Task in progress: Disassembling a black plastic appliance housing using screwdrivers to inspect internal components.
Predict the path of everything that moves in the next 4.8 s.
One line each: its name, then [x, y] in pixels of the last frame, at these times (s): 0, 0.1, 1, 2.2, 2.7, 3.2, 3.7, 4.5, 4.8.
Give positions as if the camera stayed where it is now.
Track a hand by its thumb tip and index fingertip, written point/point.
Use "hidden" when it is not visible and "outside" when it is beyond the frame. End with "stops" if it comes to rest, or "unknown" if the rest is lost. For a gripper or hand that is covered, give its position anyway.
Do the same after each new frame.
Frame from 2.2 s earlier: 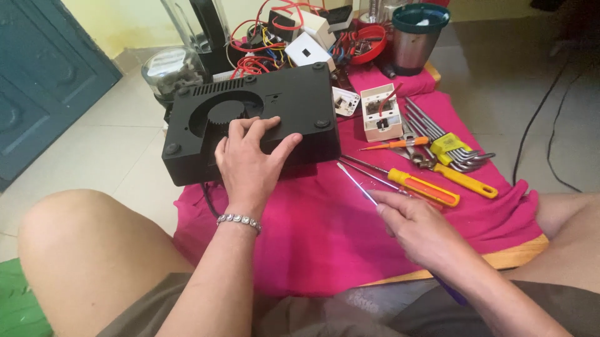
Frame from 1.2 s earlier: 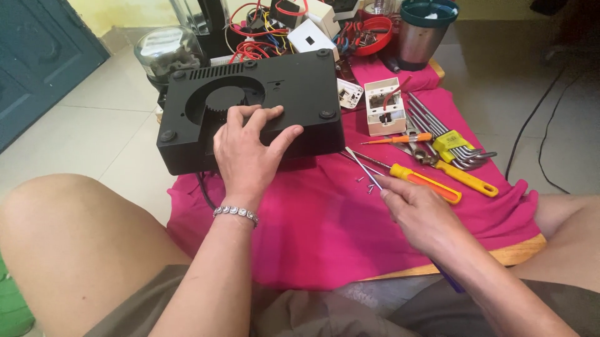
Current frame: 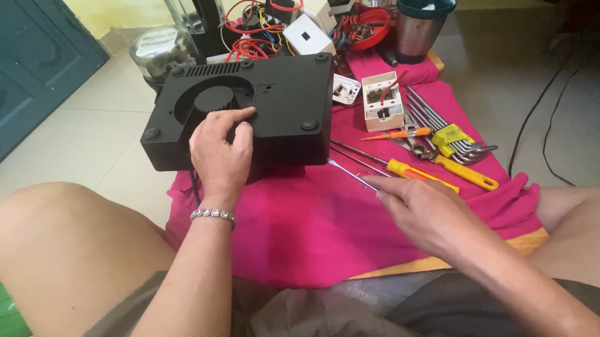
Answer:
black plastic blender base: [240, 109] [241, 109] [240, 109] [259, 112] [254, 113] [244, 111] [227, 97] [220, 94] [228, 97]
blue-handled flat screwdriver: [408, 206] [407, 202] [403, 192] [396, 209] [382, 183] [316, 160] [319, 165] [314, 181] [309, 187]
left hand: [243, 127]/[256, 113] [241, 129]/[256, 114] [239, 127]/[251, 113] [237, 121]/[257, 121] [197, 115]/[163, 109] [205, 118]/[187, 135] [152, 90]/[172, 81] [139, 114]/[204, 128] [142, 108]/[194, 121]
right hand: [385, 197]/[367, 183] [386, 196]/[369, 185] [381, 188]/[369, 186] [353, 214]/[348, 213] [357, 148]/[357, 154] [292, 110]/[298, 120] [319, 106]/[320, 122] [323, 125]/[331, 141] [322, 130]/[325, 147]

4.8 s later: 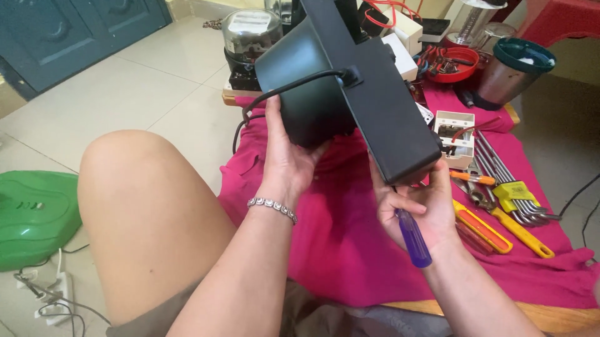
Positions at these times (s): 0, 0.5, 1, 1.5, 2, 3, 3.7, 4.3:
black plastic blender base: [345, 94] [342, 91] [315, 94] [315, 98] [347, 85] [352, 137] [366, 145] [354, 148]
blue-handled flat screwdriver: [397, 206] [405, 213] [405, 223] [441, 200] [427, 142] [410, 233] [504, 198] [503, 218]
left hand: [268, 82]/[285, 107] [250, 78]/[286, 99] [228, 87]/[267, 94] [224, 96]/[263, 92] [263, 65]/[283, 67] [381, 147]/[358, 117] [353, 180]/[337, 107] [340, 121]/[331, 92]
right hand: [429, 153]/[430, 171] [434, 144]/[423, 161] [397, 158]/[378, 176] [413, 149]/[423, 163] [360, 120]/[380, 90] [370, 185]/[381, 194] [490, 188]/[482, 181] [374, 126]/[387, 110]

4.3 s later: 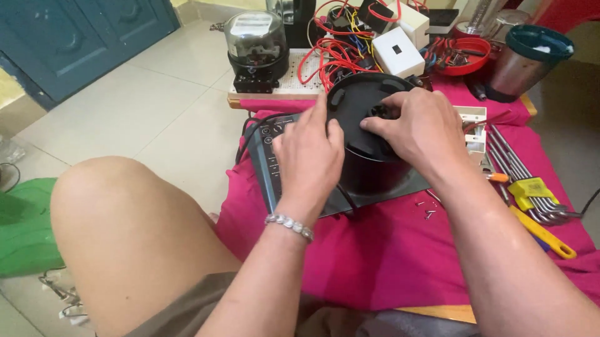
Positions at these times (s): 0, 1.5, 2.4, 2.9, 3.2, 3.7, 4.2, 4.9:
black plastic blender base: [352, 150] [354, 157] [352, 151] [356, 154] [358, 154] [361, 154] [362, 158] [352, 151]
left hand: [334, 123]/[324, 94] [315, 111]/[324, 93] [324, 89]/[321, 94] [321, 124]/[314, 123] [365, 155]/[357, 147] [365, 151]/[359, 149] [362, 153]/[363, 147] [277, 143]/[251, 155]
right hand: [372, 126]/[385, 108] [401, 99]/[404, 88] [430, 104]/[429, 108] [435, 119]/[410, 127] [434, 135]/[432, 103] [424, 142]/[417, 128] [421, 138]/[419, 123] [445, 167]/[444, 178]

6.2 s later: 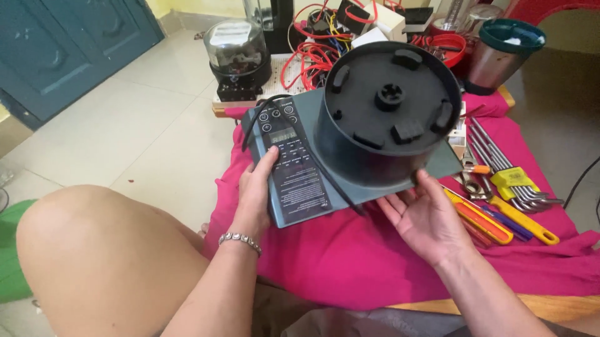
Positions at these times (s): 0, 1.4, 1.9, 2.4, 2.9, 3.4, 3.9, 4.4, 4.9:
black plastic blender base: [361, 140] [373, 95] [362, 84] [333, 125] [328, 128] [319, 110] [318, 114] [320, 116] [329, 122]
left hand: [276, 151]/[270, 161] [250, 135]/[275, 138] [234, 115]/[232, 117] [239, 139]/[235, 142] [274, 164]/[264, 168] [268, 138]/[252, 157] [265, 145]/[253, 161] [269, 150]/[258, 162] [278, 149]/[260, 156]
right hand: [423, 167]/[417, 177] [432, 123]/[444, 115] [419, 121]/[447, 121] [395, 135]/[423, 149] [384, 119]/[405, 115] [449, 173]/[460, 160] [458, 217]/[471, 203] [455, 214]/[466, 203] [454, 218]/[466, 205]

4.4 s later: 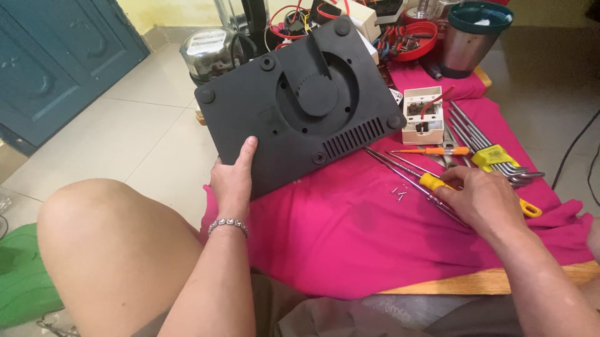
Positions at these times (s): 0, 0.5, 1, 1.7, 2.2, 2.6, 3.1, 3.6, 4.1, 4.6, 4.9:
black plastic blender base: [298, 107] [308, 112] [300, 106] [301, 105] [307, 104] [275, 89] [310, 89] [320, 120] [315, 120] [317, 90] [305, 99]
left hand: [251, 141]/[244, 156] [260, 140]/[245, 150] [262, 133]/[245, 154] [263, 129]/[246, 152] [262, 143]/[266, 167] [255, 147]/[285, 157] [359, 196]/[371, 217] [246, 120]/[242, 135] [245, 132]/[262, 136] [256, 142]/[262, 145] [281, 164]/[281, 165]
right hand: [436, 190]/[446, 179] [435, 194]/[447, 182] [387, 164]/[390, 155] [450, 199]/[454, 196] [299, 145]/[333, 152] [279, 147]/[312, 115] [344, 125]/[360, 97] [355, 141]/[356, 112] [402, 183]/[379, 171] [378, 134]/[366, 129] [380, 102]/[370, 86]

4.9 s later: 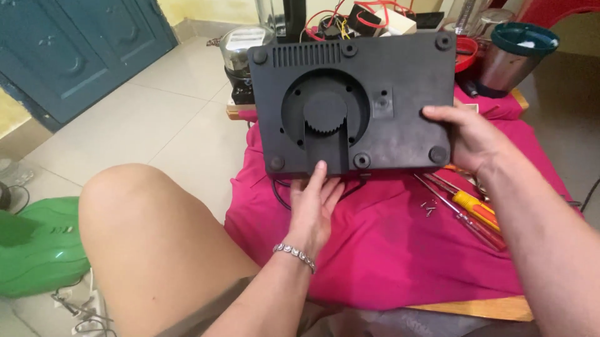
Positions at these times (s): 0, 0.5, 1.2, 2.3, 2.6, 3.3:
black plastic blender base: [352, 105] [343, 105] [358, 114] [376, 112] stops
left hand: [321, 167]/[316, 168] [331, 171]/[323, 166] [343, 177]/[328, 169] [352, 170]/[326, 163] [362, 161]/[323, 163] [363, 161]/[322, 162]
right hand: [431, 115]/[417, 98] [428, 106]/[429, 97] [469, 231]/[476, 228] [474, 229]/[478, 224] [474, 231]/[471, 224] [465, 232]/[464, 227]

